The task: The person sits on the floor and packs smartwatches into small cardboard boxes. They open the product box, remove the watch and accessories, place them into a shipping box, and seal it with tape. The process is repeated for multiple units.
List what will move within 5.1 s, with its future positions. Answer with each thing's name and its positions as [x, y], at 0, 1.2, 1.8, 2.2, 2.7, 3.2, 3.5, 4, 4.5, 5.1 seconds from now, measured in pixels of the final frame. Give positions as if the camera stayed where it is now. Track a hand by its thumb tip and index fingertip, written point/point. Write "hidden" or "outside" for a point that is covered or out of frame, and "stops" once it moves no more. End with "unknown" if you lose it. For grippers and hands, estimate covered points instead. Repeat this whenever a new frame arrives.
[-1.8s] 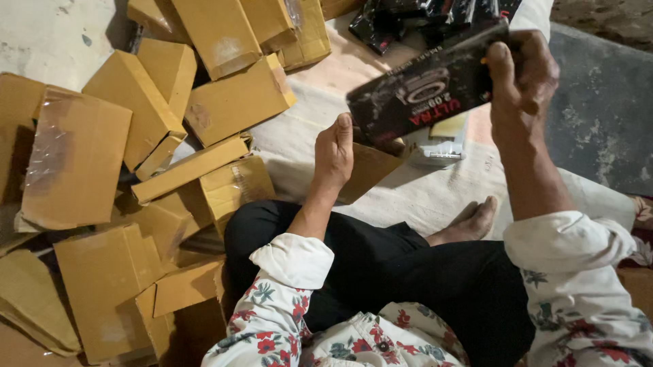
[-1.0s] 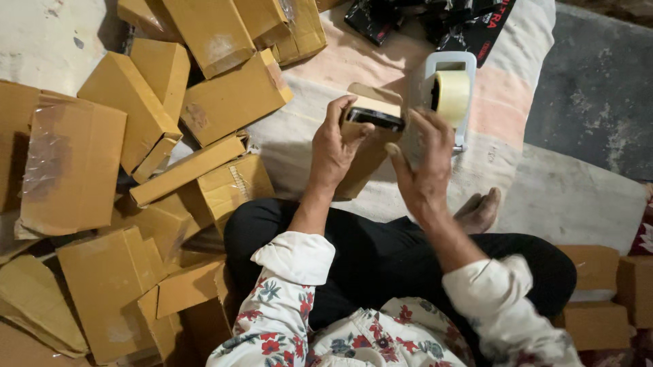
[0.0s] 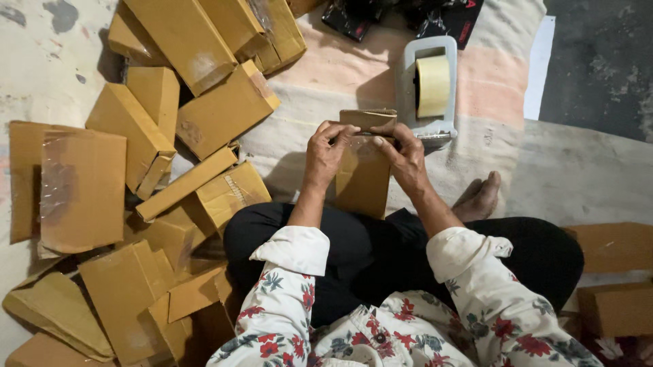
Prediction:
small brown cardboard shipping box: [363, 171] [362, 176] [367, 172] [368, 176] [360, 169] [356, 165] [357, 162] [355, 165] [356, 167] [359, 152]
strip of clear tape: hidden hidden hidden hidden hidden hidden [442, 138] [434, 146] [437, 154] [414, 169]
left hand: [351, 127]/[355, 131] [356, 142]/[358, 134] [367, 149]/[368, 135] [374, 152]/[375, 138] [386, 130]/[398, 113] [384, 135]/[401, 117] [383, 133]/[398, 117] [385, 133]/[397, 117] [385, 133]/[397, 117] [382, 122]/[376, 73]
right hand: [378, 138]/[375, 132] [375, 142]/[378, 136] [447, 136]/[457, 130] [432, 120]/[431, 125] [444, 116]/[440, 121] [451, 116]/[447, 122] [448, 139]/[444, 144] [442, 152]/[438, 162] [443, 157]/[438, 168] [421, 170]/[416, 180]

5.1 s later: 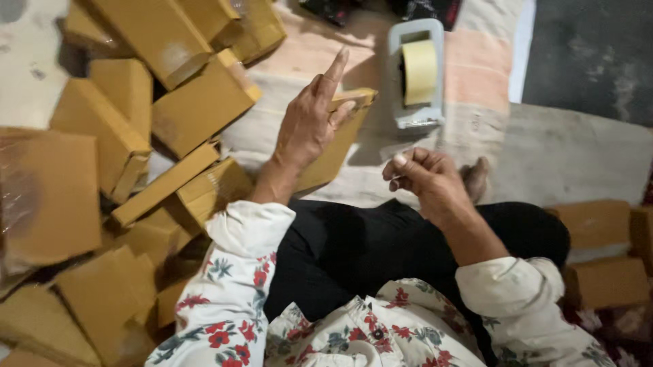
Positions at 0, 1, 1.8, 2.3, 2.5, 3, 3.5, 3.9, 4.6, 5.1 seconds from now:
small brown cardboard shipping box: [335, 141] [329, 146] [318, 153] [307, 152] [308, 116] [314, 113] stops
strip of clear tape: [394, 155] [333, 140] hidden hidden hidden hidden hidden hidden hidden hidden
left hand: [357, 107]/[345, 53] [330, 152]/[319, 116] [334, 151]/[304, 144] [315, 131]/[285, 128] [268, 96]/[258, 108] [286, 103]/[268, 110] [308, 97]/[288, 64] [324, 154]/[306, 79] [302, 143]/[307, 86] [298, 138]/[294, 89]
right hand: [402, 156]/[397, 167] [339, 133]/[340, 150] [326, 164]/[325, 164] [335, 151]/[330, 156] [358, 160]/[358, 164] [313, 141]/[339, 103] [288, 124]/[311, 69] [312, 135]/[339, 76] [329, 134]/[330, 97] [303, 142]/[301, 91]

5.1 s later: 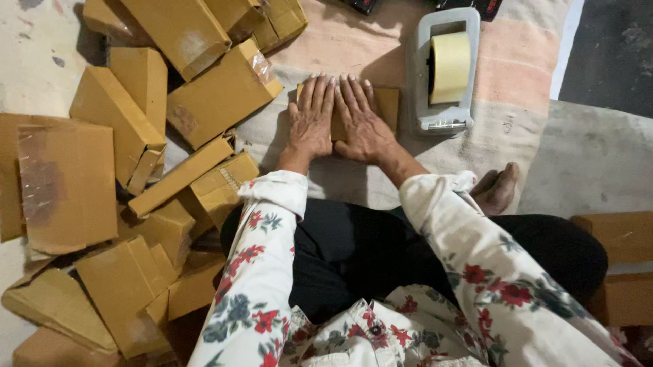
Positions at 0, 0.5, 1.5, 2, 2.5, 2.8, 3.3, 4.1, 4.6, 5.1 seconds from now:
small brown cardboard shipping box: [347, 113] [348, 110] [350, 111] [350, 113] [343, 132] [354, 101] [345, 105] [345, 105] [345, 104] [370, 139]
left hand: [329, 136]/[329, 86] [349, 99]/[335, 84] [342, 92]/[331, 90] [344, 146]/[343, 82] [341, 147]/[328, 122] [355, 100]/[325, 79] [342, 89]/[314, 84] [323, 100]/[322, 82] [327, 87]/[307, 87] [357, 121]/[356, 81]
right hand: [335, 141]/[337, 89] [349, 100]/[370, 86] [356, 96]/[367, 88] [346, 134]/[364, 88] [364, 142]/[372, 111] [357, 99]/[380, 72] [349, 99]/[371, 85] [325, 97]/[330, 90] [353, 98]/[393, 67] [364, 93]/[376, 54]

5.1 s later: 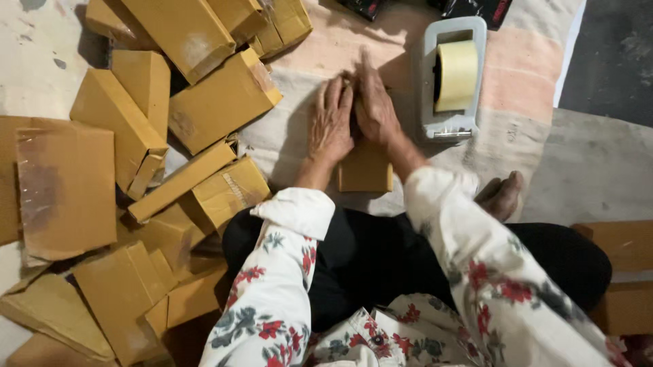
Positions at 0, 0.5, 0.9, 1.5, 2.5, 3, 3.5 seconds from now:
small brown cardboard shipping box: [364, 143] [356, 147] [339, 136] [337, 125] [338, 119] [342, 118] [338, 155]
left hand: [350, 123]/[348, 82] [355, 122]/[332, 93] [324, 104]/[294, 95] [316, 94]/[291, 101] [341, 100]/[296, 97] [330, 92]/[297, 93] [297, 113]/[303, 109]
right hand: [357, 94]/[369, 54] [368, 173]/[403, 141] [359, 117]/[376, 109] [349, 105]/[389, 80] [367, 92]/[377, 80] [358, 91]/[378, 79] [325, 183]/[325, 169]

